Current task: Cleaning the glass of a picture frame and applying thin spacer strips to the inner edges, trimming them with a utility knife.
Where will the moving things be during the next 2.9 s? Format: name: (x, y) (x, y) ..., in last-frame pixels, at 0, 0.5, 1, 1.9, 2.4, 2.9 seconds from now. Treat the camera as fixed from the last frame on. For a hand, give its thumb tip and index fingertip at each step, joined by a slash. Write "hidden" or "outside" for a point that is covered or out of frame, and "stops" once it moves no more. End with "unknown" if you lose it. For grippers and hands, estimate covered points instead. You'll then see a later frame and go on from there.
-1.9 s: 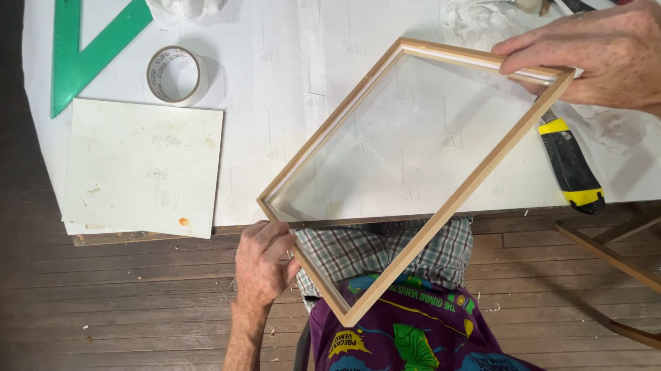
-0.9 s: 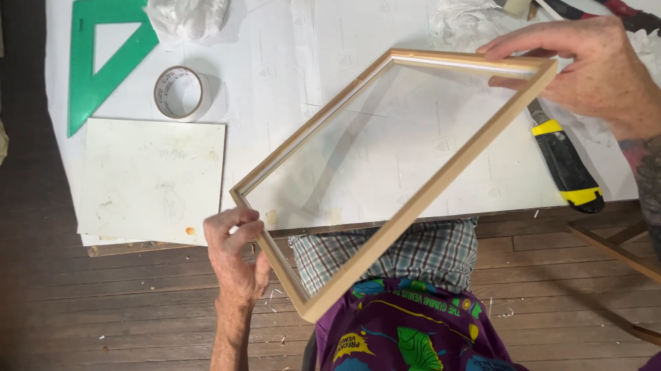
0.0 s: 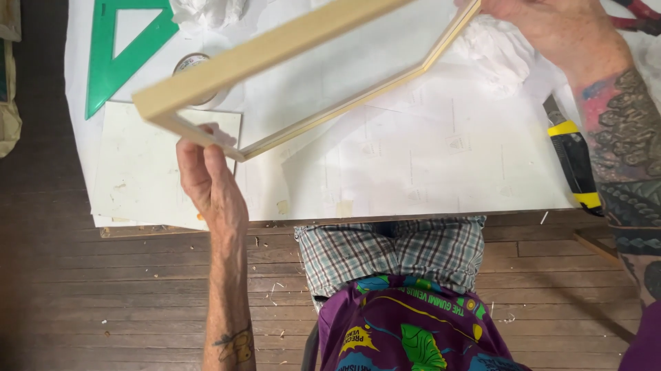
wooden picture frame with glass: (325, 62) (305, 46) (328, 71) (328, 109) (337, 111) (347, 104)
thin white spacer strip: hidden hidden hidden (438, 75) (424, 87) (421, 93)
left hand: (207, 148)/(209, 123) (200, 122)/(199, 99) (242, 151)/(230, 136) (212, 143)/(220, 130) (237, 149)/(217, 101) (228, 140)/(221, 79)
right hand: (512, 12)/outside outside outside (429, 37)/(417, 39) (420, 52)/(410, 42) (431, 49)/(415, 40)

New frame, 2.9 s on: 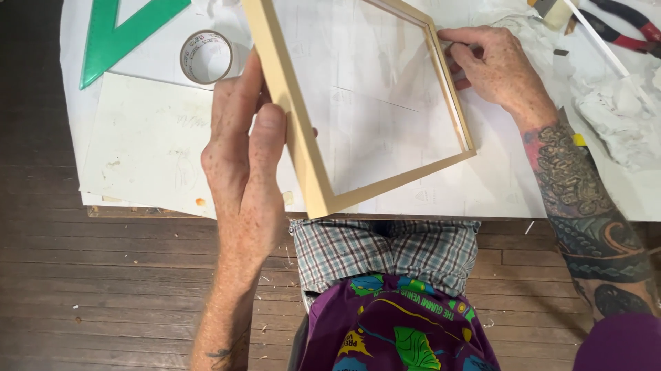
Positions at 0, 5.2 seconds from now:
wooden picture frame with glass: (372, 93) (433, 110)
left hand: (266, 112)/(258, 48) (265, 137)/(276, 114)

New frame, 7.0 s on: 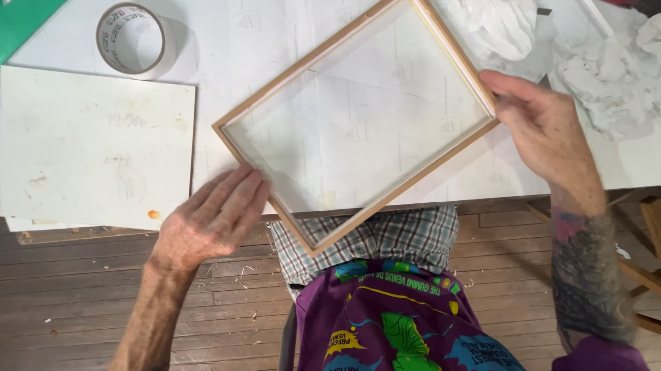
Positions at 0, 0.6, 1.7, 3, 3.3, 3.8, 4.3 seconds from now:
wooden picture frame with glass: (358, 121) (360, 122) (360, 122) (360, 122) (360, 122) (360, 122) (372, 119)
thin white spacer strip: (452, 57) (453, 49) (453, 49) (453, 49) (453, 49) (453, 49) (458, 43)
left hand: (258, 192)/(266, 184) (266, 190)/(260, 178) (266, 189)/(245, 161) (262, 188)/(261, 157) (281, 216)/(255, 137) (301, 199)/(278, 131) (289, 125)/(271, 101)
right hand: (501, 104)/(482, 74) (480, 61)/(467, 60) (470, 64)/(457, 52) (484, 81)/(482, 58) (487, 85)/(483, 65) (495, 86)/(487, 76) (524, 120)/(513, 82)

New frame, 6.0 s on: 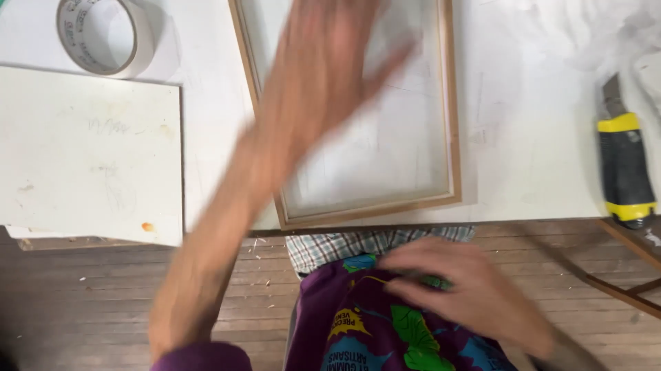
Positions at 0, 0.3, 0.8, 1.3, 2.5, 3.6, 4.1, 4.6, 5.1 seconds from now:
right hand: (391, 284)/(378, 261) (445, 228)/(454, 201) (447, 204)/(457, 196) (447, 199)/(462, 197) (438, 208)/(454, 199) (440, 210)/(457, 195) (436, 216)/(452, 194) (437, 206)/(451, 191) (438, 210)/(447, 190)

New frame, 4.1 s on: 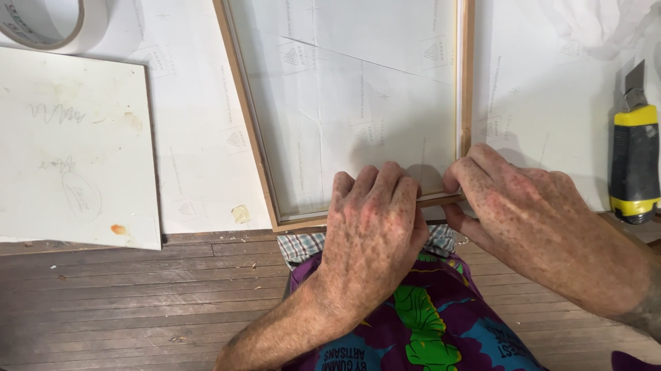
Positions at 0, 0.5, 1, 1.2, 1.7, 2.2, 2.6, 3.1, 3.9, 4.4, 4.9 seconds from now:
wooden picture frame with glass: (353, 70) (353, 70) (353, 70) (353, 70) (353, 70) (353, 70) (353, 70) (358, 71) (357, 84) (360, 95) (381, 67)
thin white spacer strip: (372, 208) (372, 208) (373, 204) (371, 206) (372, 216) (368, 237) (358, 234) (507, 31) (493, 60) (496, 116) (528, 126)
left hand: (404, 203)/(403, 204) (407, 201)/(409, 207) (401, 203)/(407, 209) (395, 207)/(406, 213) (406, 204)/(407, 219) (410, 227)/(413, 237) (427, 229)/(424, 225) (332, 227)/(233, 132) (337, 244)/(236, 155) (334, 259)/(250, 176) (343, 226)/(231, 152)
right hand: (444, 213)/(463, 190) (447, 203)/(463, 188) (446, 206)/(456, 185) (445, 207)/(452, 184) (449, 207)/(446, 193) (454, 217)/(442, 190) (445, 204)/(451, 186) (512, 91)/(507, 73) (501, 125)/(486, 100) (493, 147)/(479, 105) (539, 128)/(518, 62)

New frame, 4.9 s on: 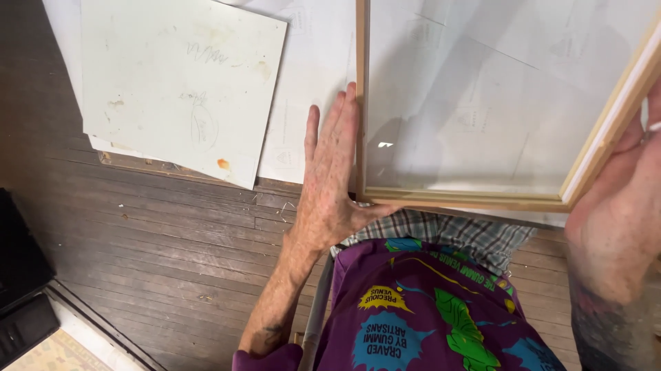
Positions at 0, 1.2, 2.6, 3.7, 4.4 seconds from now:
wooden picture frame with glass: (501, 57) (478, 51) stops
thin white spacer strip: (655, 128) outside (448, 200) (456, 191) (455, 189)
left hand: (418, 205)/(348, 110) (423, 207)/(366, 96) (387, 198)/(361, 159) (396, 198)/(395, 190) (402, 196)/(397, 190)
right hand: outside/(651, 68) (616, 118)/(613, 107) (576, 248)/(555, 206) (541, 217)/(559, 191) (537, 207)/(551, 188)

